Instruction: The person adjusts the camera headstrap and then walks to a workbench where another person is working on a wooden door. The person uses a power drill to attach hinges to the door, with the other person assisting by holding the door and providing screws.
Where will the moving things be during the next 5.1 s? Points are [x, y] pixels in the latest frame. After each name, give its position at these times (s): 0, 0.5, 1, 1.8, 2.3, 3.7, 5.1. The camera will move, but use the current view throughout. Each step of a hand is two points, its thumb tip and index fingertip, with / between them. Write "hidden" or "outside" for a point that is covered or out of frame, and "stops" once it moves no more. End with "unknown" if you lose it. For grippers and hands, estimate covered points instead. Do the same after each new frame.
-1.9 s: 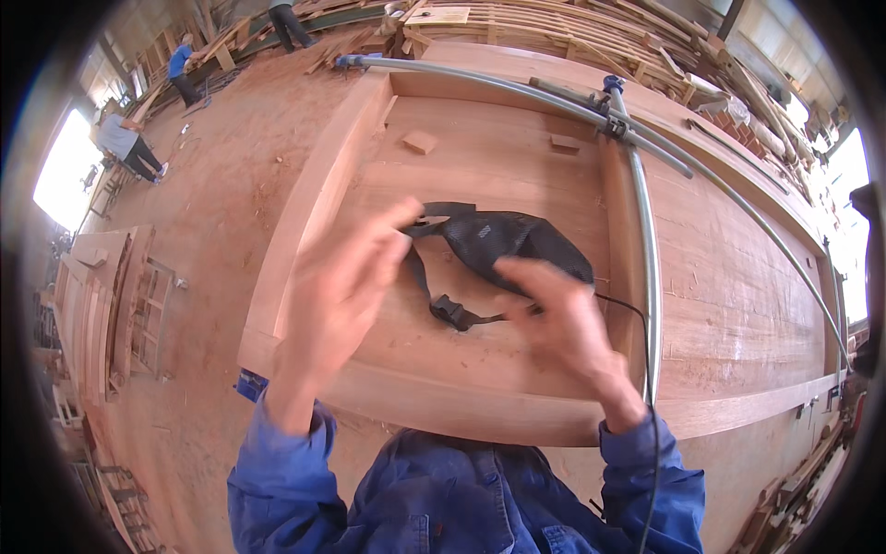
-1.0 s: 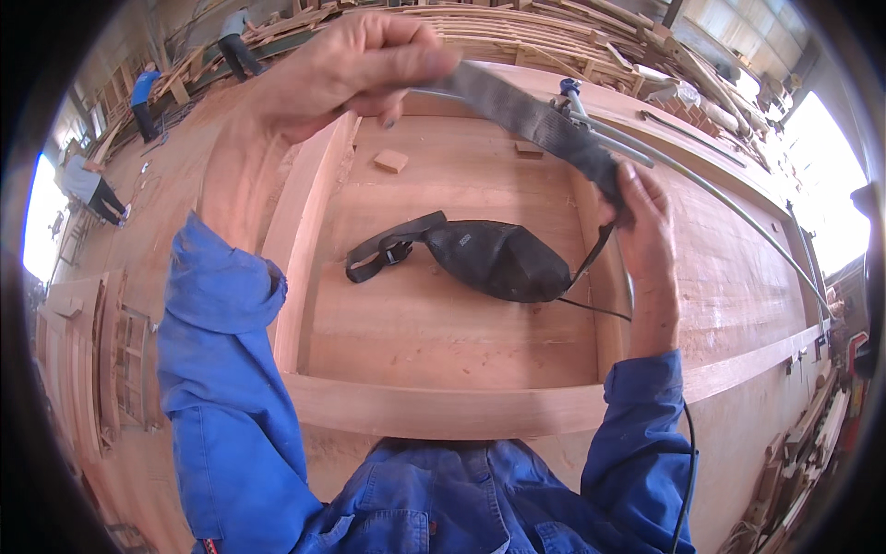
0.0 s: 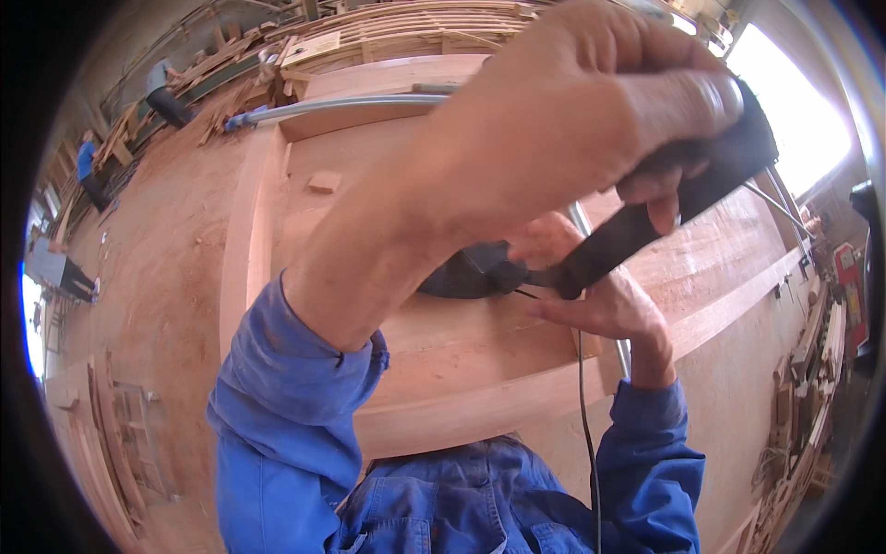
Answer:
black waist bag: [468, 273] [441, 260] [448, 258] [565, 290] outside hidden outside
left hand: [726, 66]/[730, 108] [422, 12]/[430, 37] [376, 231]/[363, 217] [378, 188]/[398, 199] outside [304, 463]/[297, 464] [311, 456]/[297, 460]
right hand: [532, 321]/[529, 220] [574, 314]/[552, 239] [576, 256]/[570, 226] unknown

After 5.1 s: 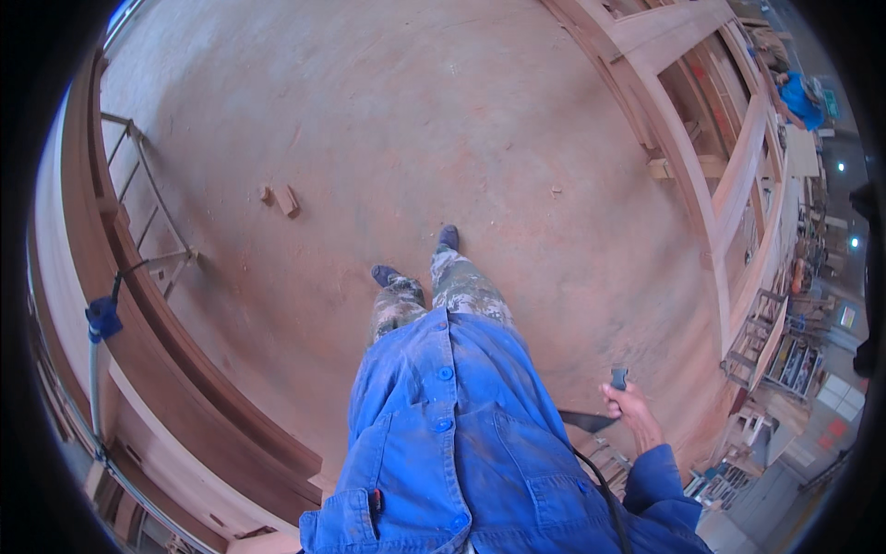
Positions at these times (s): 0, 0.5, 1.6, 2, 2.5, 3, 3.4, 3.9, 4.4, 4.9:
black waist bag: [588, 420] [661, 347] [651, 267] [544, 285] [535, 290] [502, 285] [500, 289] [525, 319] [456, 361] hidden
left hand: [349, 469]/[362, 475] [382, 365]/[400, 381] [527, 303]/[522, 287] [549, 283]/[548, 271] [533, 289]/[531, 276] [494, 288]/[498, 269] [492, 296]/[491, 277] [526, 307]/[505, 292] [379, 285]/[361, 291] [424, 280]/[413, 286]
right hand: [607, 383]/[605, 386] [648, 329]/[639, 331] [637, 268]/[628, 265] [597, 292]/[595, 276] [555, 308]/[548, 290] [541, 306]/[535, 284] [524, 310]/[518, 285] [542, 335]/[533, 306] [545, 403]/[538, 401] [533, 413]/[523, 414]

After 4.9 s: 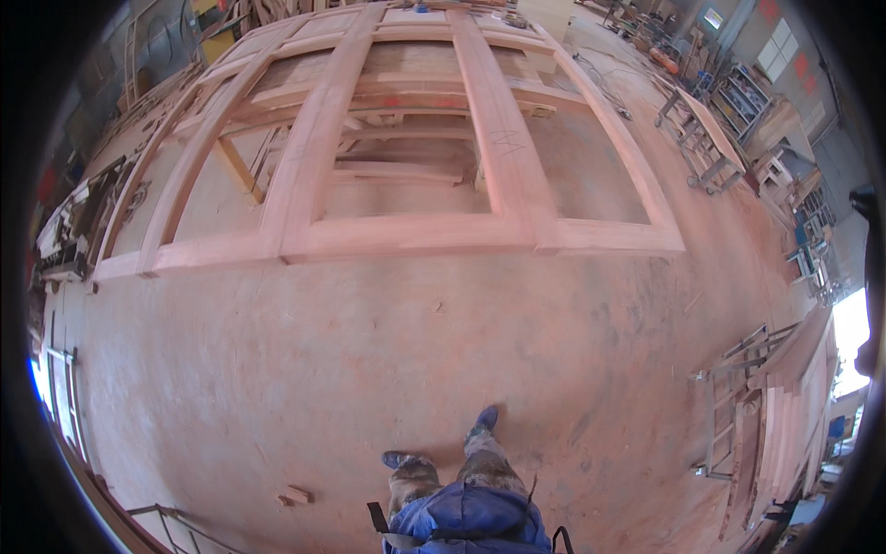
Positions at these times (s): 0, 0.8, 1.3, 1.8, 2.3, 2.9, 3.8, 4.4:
left hand: [377, 506]/[377, 514] [601, 369]/[600, 375] [741, 354]/[755, 352] [774, 353]/[768, 353] [808, 347]/[807, 350] [807, 245]/[812, 244] [734, 208]/[731, 208] [676, 178]/[672, 183]
right hand: [564, 498]/[561, 503] [691, 417]/[674, 418] [751, 396]/[749, 389] [695, 302]/[691, 300] [668, 251]/[665, 254] [697, 277]/[693, 281] [707, 259]/[704, 262] [685, 236]/[682, 241]

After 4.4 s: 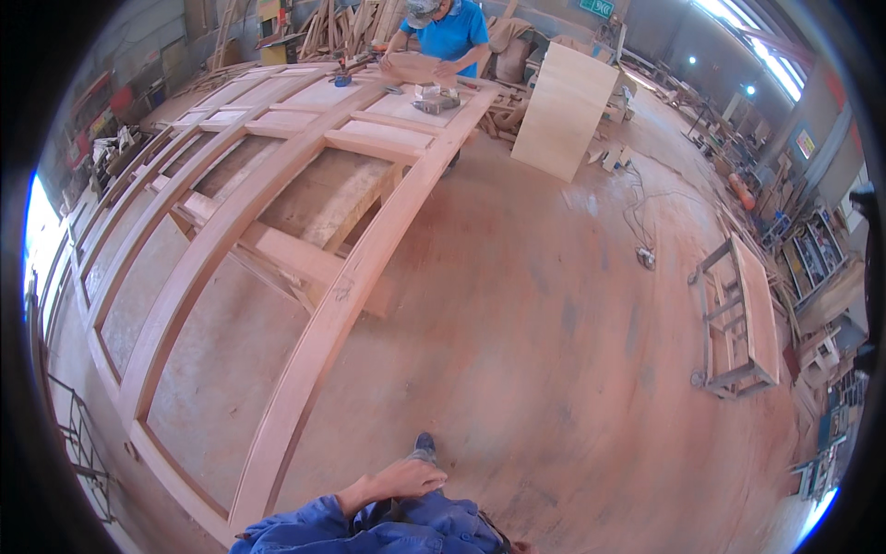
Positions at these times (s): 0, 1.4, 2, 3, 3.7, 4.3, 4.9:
left hand: [440, 483]/[442, 482] [454, 153]/[451, 148] [410, 135]/[396, 132] stops
right hand: [506, 530]/[506, 530] [556, 295]/[554, 304] [539, 203]/[541, 210] [469, 111]/[470, 111] stops

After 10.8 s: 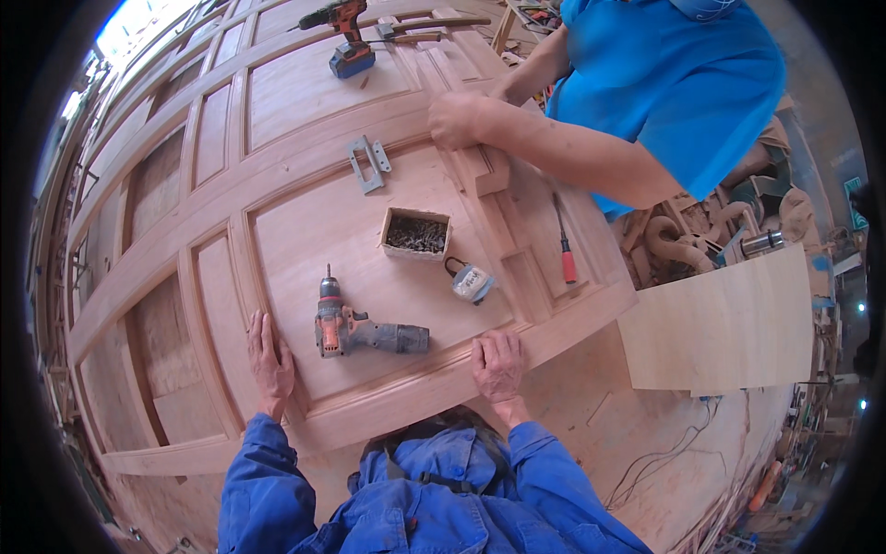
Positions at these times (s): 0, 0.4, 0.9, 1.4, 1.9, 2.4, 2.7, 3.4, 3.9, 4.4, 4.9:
gray and orange cordless drill: [354, 331] [354, 331] [354, 331] [354, 331] [354, 331] [354, 331] [352, 332] [514, 373] [583, 345] [587, 311] hidden
left hand: [277, 341]/[264, 315] [276, 341]/[265, 314] [277, 341]/[265, 315] [278, 342]/[265, 314] [278, 343]/[265, 315] [278, 340]/[264, 313] [280, 346]/[266, 317] [386, 271]/[383, 255] [417, 247]/[413, 241] [411, 233]/[413, 231] [444, 235]/[459, 230]
right hand: [476, 342]/[481, 344] [474, 342]/[480, 343] [475, 342]/[481, 344] [475, 342]/[480, 343] [477, 342]/[481, 342] [462, 342]/[468, 337] [365, 348]/[363, 309] [489, 404]/[492, 387] [560, 378]/[559, 369] [565, 348]/[565, 342] unknown

